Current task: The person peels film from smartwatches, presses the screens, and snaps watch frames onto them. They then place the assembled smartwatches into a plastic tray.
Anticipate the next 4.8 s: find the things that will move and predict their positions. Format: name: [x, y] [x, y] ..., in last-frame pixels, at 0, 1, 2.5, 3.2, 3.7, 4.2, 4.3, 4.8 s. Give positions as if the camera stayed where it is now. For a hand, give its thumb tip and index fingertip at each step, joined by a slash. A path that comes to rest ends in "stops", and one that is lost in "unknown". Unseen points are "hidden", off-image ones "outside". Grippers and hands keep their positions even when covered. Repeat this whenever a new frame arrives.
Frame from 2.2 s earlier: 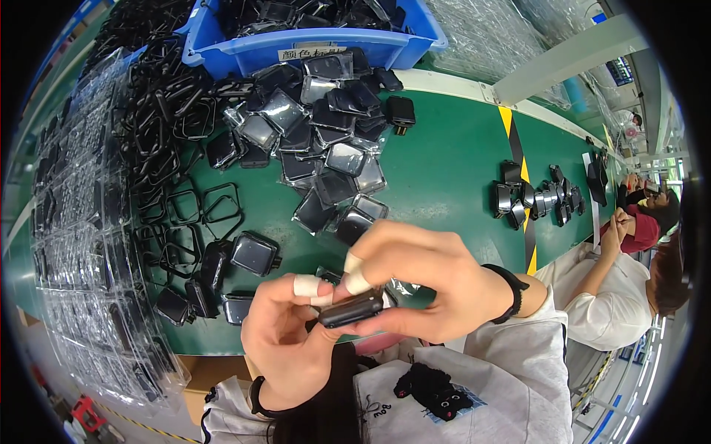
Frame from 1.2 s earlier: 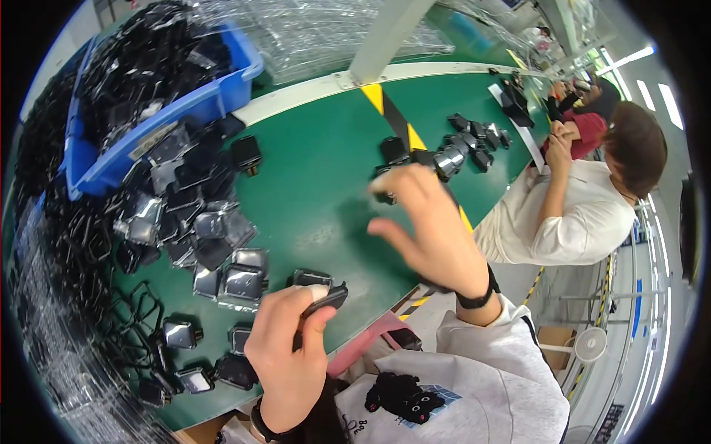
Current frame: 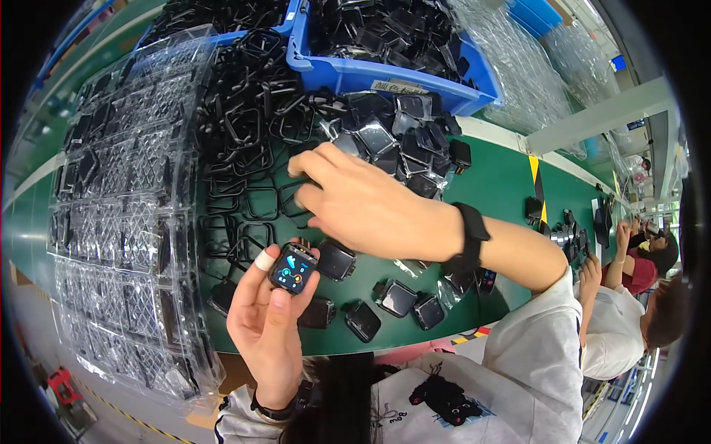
smartwatch with colorful display: [293, 268] [322, 282] [384, 286] [389, 278] [381, 281] [383, 280] [384, 280] [398, 285]
watch screen cover with film: hidden hidden [415, 308] [403, 302] [396, 305] [391, 307] [395, 309] [401, 289]
left hand: [274, 286]/[268, 245] [320, 300]/[311, 261] [384, 321]/[367, 251] [371, 306]/[368, 249] [369, 313]/[363, 247] [373, 313]/[362, 247] [370, 314]/[365, 248] [389, 315]/[381, 252]
right hand: [322, 224]/[314, 207] [336, 239]/[323, 208] [440, 317]/[448, 311] [424, 328]/[443, 315] [423, 324]/[437, 317] [422, 323]/[433, 318] [421, 323]/[433, 317] [406, 288]/[407, 266]

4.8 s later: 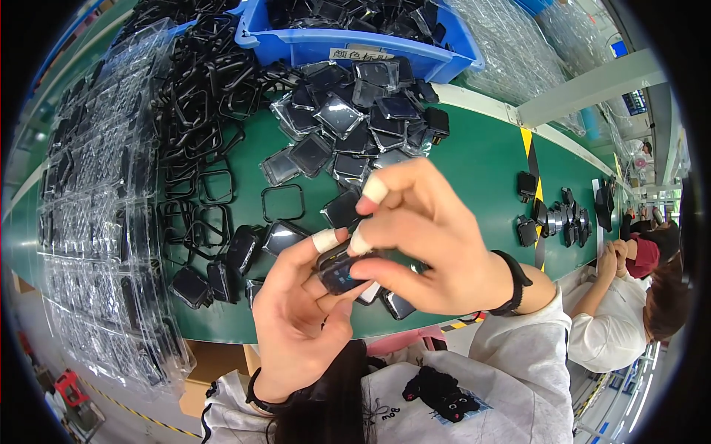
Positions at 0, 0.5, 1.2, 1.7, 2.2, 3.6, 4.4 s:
smartwatch with colorful display: [345, 269] [346, 271] [364, 311] [472, 220] [464, 230] stops
smartwatch with blue clock display: hidden hidden hidden hidden hidden [255, 267] [305, 274]
black smartwatch: [526, 184] [526, 184] [526, 184] [526, 184] [509, 182] hidden [540, 208]
watch screen cover with film: [345, 273] [346, 273] [366, 313] [476, 220] [471, 229] hidden hidden
left hand: [346, 303]/[331, 231] [356, 300]/[335, 245] [381, 325]/[353, 298] [410, 303]/[407, 257] [414, 287]/[406, 231] [252, 281]/[223, 240] [317, 303]/[275, 244]
right hand: [359, 273]/[357, 247] [359, 279]/[358, 253] [379, 320]/[379, 289] [465, 241]/[479, 213] [502, 208]/[504, 166] [294, 191]/[266, 176] [369, 297]/[368, 298]

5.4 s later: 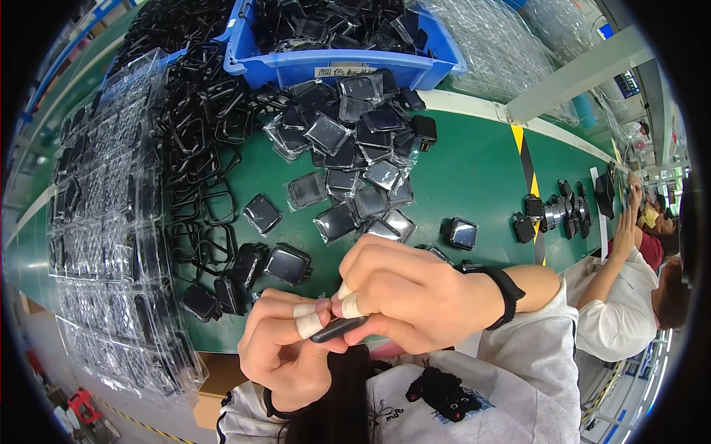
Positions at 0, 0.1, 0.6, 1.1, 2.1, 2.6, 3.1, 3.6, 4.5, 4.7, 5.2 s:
smartwatch with blue clock display: [339, 327] [341, 332] [534, 209] [534, 209] [534, 209] [534, 209] [534, 209] [534, 209] [534, 209] [534, 209] hidden
smartwatch with colorful display: hidden hidden [352, 317] [343, 302] [256, 285] [269, 310] [230, 295] [294, 288] [321, 322] [341, 317] [537, 211]
black watch frame: hidden hidden hidden hidden [240, 291] [269, 310] [230, 295] [294, 288] [321, 322] [341, 317] [537, 211]
watch screen cover with film: [262, 214] [262, 214] [262, 214] [262, 214] [262, 214] [262, 214] [259, 265] [312, 319] [320, 324] [341, 317] [538, 211]
left hand: [349, 325]/[323, 317] [351, 329]/[324, 320] [342, 310]/[343, 296] [324, 315]/[335, 266] [231, 324]/[241, 257] [274, 327]/[258, 282] [232, 310]/[210, 268] [304, 318]/[277, 261] [324, 314]/[307, 306] [332, 311]/[319, 303] [348, 276]/[351, 253]
right hand: [354, 328]/[351, 309] [362, 325]/[355, 315] [479, 245]/[493, 212] [389, 284]/[372, 233] [283, 297]/[281, 291] [282, 286]/[252, 265] [296, 259]/[294, 261] [346, 314]/[335, 306] [336, 329]/[336, 305] [356, 318]/[349, 294] [527, 216]/[540, 190]

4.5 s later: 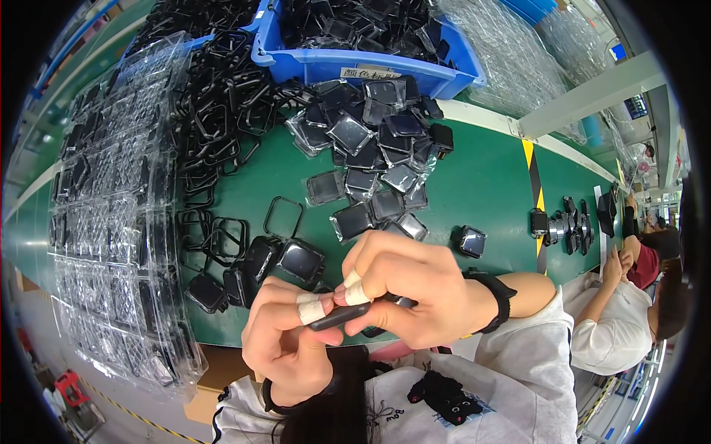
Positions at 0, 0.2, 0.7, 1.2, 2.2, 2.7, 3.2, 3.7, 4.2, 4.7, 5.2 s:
smartwatch with colorful display: [339, 316] [359, 312] [542, 224] hidden hidden hidden hidden hidden hidden hidden hidden
smartwatch with blue clock display: hidden hidden [380, 274] [302, 294] [300, 292] [262, 270] [319, 278] [341, 275] [346, 272] [347, 274] [346, 278]
black watch frame: [339, 316] [359, 312] [542, 224] hidden hidden hidden hidden hidden hidden hidden hidden
black watch frame: [282, 218] [282, 218] [282, 218] [282, 218] [303, 293] [266, 272] [319, 280] [340, 275] [345, 272] [347, 274] [346, 278]
watch screen cover with film: [339, 319] [360, 312] [544, 224] hidden hidden hidden hidden hidden hidden hidden hidden
watch screen cover with film: [324, 188] [324, 188] [324, 188] [324, 188] [324, 188] [337, 231] [358, 302] [359, 299] [360, 297] [359, 301] [356, 305]
left hand: [341, 309]/[326, 299] [351, 306]/[338, 297] [361, 273]/[366, 251] [299, 303]/[294, 258] [282, 313]/[282, 268] [240, 282]/[239, 239] [317, 307]/[299, 239] [346, 312]/[332, 238] [344, 306]/[339, 237] stops
right hand: [352, 324]/[357, 299] [371, 315]/[370, 290] [533, 228]/[547, 205] [343, 234]/[324, 214] [313, 292]/[307, 265] [340, 213]/[317, 195] [384, 311]/[404, 324] [387, 321]/[387, 323] [390, 317]/[385, 318] [401, 327]/[379, 323] [387, 317]/[381, 329]

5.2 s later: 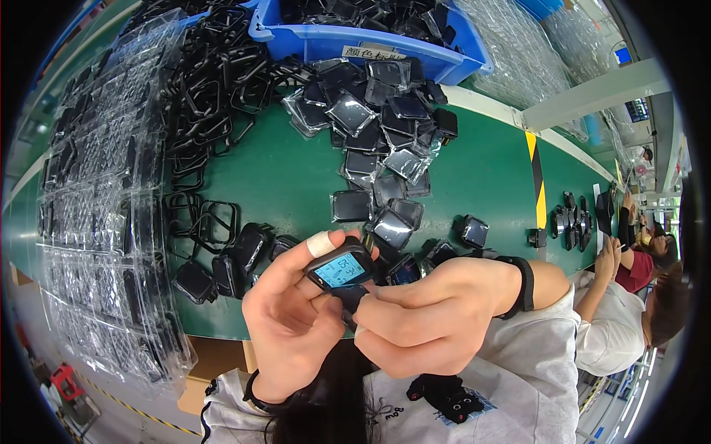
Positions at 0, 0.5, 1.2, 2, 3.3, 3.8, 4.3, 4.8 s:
smartwatch with blue clock display: [340, 269] [345, 259] [351, 263] [340, 264] [394, 350] [372, 354] [374, 365] [391, 364]
black watch frame: [340, 269] [345, 259] [351, 263] [341, 263] [404, 348] [378, 355] [382, 367] [398, 365]
watch screen cover with film: [351, 299] [356, 285] [351, 265] [341, 265] hidden hidden [383, 369] [399, 365]
left hand: [335, 302]/[332, 225] [329, 293]/[336, 221] [354, 290]/[323, 223] [345, 281]/[308, 247] [379, 365]/[390, 368] [369, 376]/[366, 380] [366, 374]/[304, 359] [369, 366]/[375, 369]
right hand: [384, 312]/[378, 324] [376, 296]/[376, 271] [367, 269]/[358, 241] [358, 277]/[345, 231] [405, 373]/[403, 362] [379, 378]/[389, 357] [391, 369]/[401, 353] [399, 374]/[410, 365]

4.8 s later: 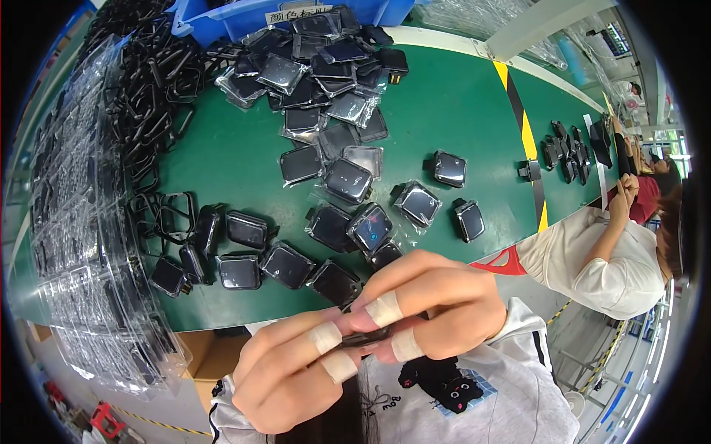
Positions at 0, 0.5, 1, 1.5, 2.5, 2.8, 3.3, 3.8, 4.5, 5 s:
smartwatch with colorful display: [449, 169] [449, 169] [449, 169] [449, 169] [430, 150] hidden hidden hidden hidden hidden
smartwatch with blue clock display: [364, 335] [371, 325] [248, 319] hidden hidden hidden hidden hidden hidden hidden
black watch frame: [364, 335] [371, 325] [248, 319] hidden hidden hidden hidden hidden hidden hidden
watch screen cover with film: [364, 335] [301, 329] [248, 319] hidden hidden hidden hidden hidden hidden hidden
left hand: [346, 340]/[343, 342] [368, 337]/[357, 348] [271, 322]/[252, 277] [346, 291]/[336, 263] [350, 255]/[360, 218] [324, 264]/[334, 241] [144, 390]/[129, 389] [71, 261]/[66, 235] [58, 275]/[46, 262] [57, 275]/[52, 273]
right hand: [375, 345]/[381, 335] [392, 330]/[412, 327] [454, 238]/[452, 207] [375, 282]/[375, 244] [432, 192]/[414, 157] [323, 211]/[310, 184] [134, 188]/[93, 207] [68, 174]/[48, 190] [86, 101]/[74, 118] [104, 103]/[94, 104]

